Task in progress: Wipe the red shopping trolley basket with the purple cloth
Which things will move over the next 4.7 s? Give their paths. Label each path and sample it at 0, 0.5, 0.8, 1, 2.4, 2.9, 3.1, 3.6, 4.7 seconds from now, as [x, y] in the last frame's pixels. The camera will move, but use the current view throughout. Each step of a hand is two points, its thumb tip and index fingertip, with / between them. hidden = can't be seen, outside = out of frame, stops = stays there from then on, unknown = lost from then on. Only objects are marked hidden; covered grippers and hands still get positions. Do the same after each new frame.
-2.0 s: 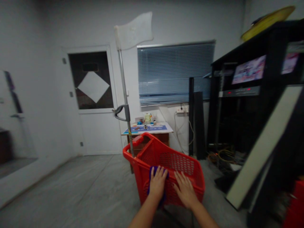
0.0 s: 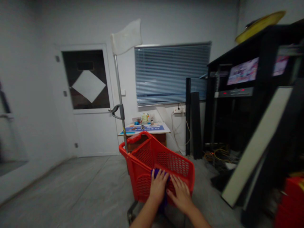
red shopping trolley: [158, 166] [158, 165] [158, 166] [157, 165] [155, 164] [155, 165] [155, 163] [155, 165] [152, 166]
purple cloth: [160, 186] [153, 183] [158, 185] [156, 184] [153, 184] [157, 186] [153, 183] [155, 187] [153, 192]
left hand: [164, 179]/[169, 173] [160, 177]/[165, 171] [162, 178]/[167, 172] [159, 178]/[165, 171] [158, 178]/[163, 171] [161, 179]/[166, 173] [157, 177]/[163, 171] [159, 180]/[165, 173] [157, 187]/[164, 180]
right hand: [167, 189]/[170, 176] [166, 189]/[170, 176] [169, 189]/[172, 176] [176, 193]/[177, 179] [165, 195]/[169, 180] [166, 195]/[169, 180] [164, 195]/[168, 180] [170, 192]/[172, 179] [161, 197]/[165, 181]

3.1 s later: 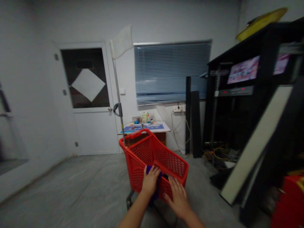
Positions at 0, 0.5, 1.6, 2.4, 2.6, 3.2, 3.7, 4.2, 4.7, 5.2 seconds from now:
red shopping trolley: [154, 162] [154, 163] [151, 164] [152, 165] [151, 164] [150, 163] [148, 164] [149, 164] [147, 165] [145, 166]
purple cloth: [153, 182] [154, 185] [152, 190] [154, 191] [149, 189] [145, 185] [139, 189] [141, 192] [136, 199] [130, 195]
left hand: [157, 175]/[162, 170] [158, 179]/[164, 172] [157, 186]/[163, 178] [159, 187]/[165, 179] [154, 182]/[161, 176] [150, 178]/[157, 174] [145, 183]/[151, 176] [153, 181]/[154, 177] [149, 187]/[151, 182] [143, 186]/[146, 182]
right hand: [164, 193]/[168, 179] [169, 190]/[171, 177] [160, 195]/[164, 179] [161, 196]/[166, 180] [161, 196]/[165, 181] [166, 187]/[168, 178] [158, 190]/[161, 179] [163, 181]/[163, 175] [156, 185]/[158, 175] [152, 186]/[156, 177]

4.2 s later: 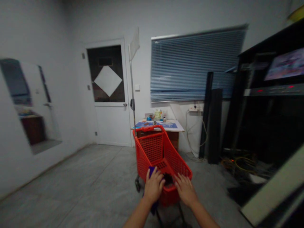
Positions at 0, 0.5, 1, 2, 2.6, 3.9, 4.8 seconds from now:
red shopping trolley: [161, 161] [158, 163] [156, 163] [153, 165] [154, 163] [152, 167] [149, 167]
purple cloth: [152, 188] [146, 193] [140, 188] [138, 194] [139, 192] [140, 203] [146, 208]
left hand: [163, 180]/[164, 175] [159, 184]/[161, 180] [154, 183]/[156, 179] [149, 177]/[150, 174] [148, 177]/[150, 172] [149, 184]/[151, 176] [153, 187]/[153, 181]
right hand: [174, 182]/[174, 175] [166, 184]/[169, 175] [163, 185]/[167, 176] [157, 183]/[162, 175] [158, 183]/[163, 175] [158, 184]/[162, 175] [159, 187]/[157, 178]

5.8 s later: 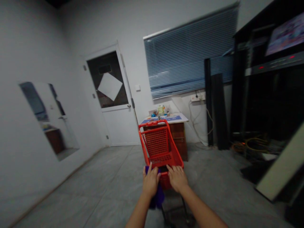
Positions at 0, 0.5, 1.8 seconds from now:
purple cloth: [155, 189] [147, 190] [150, 190]
left hand: [158, 173]/[159, 168] [151, 173]/[153, 169] [152, 173]/[153, 168]
right hand: [169, 171]/[167, 165] [167, 176]/[165, 169] [164, 178]/[164, 168]

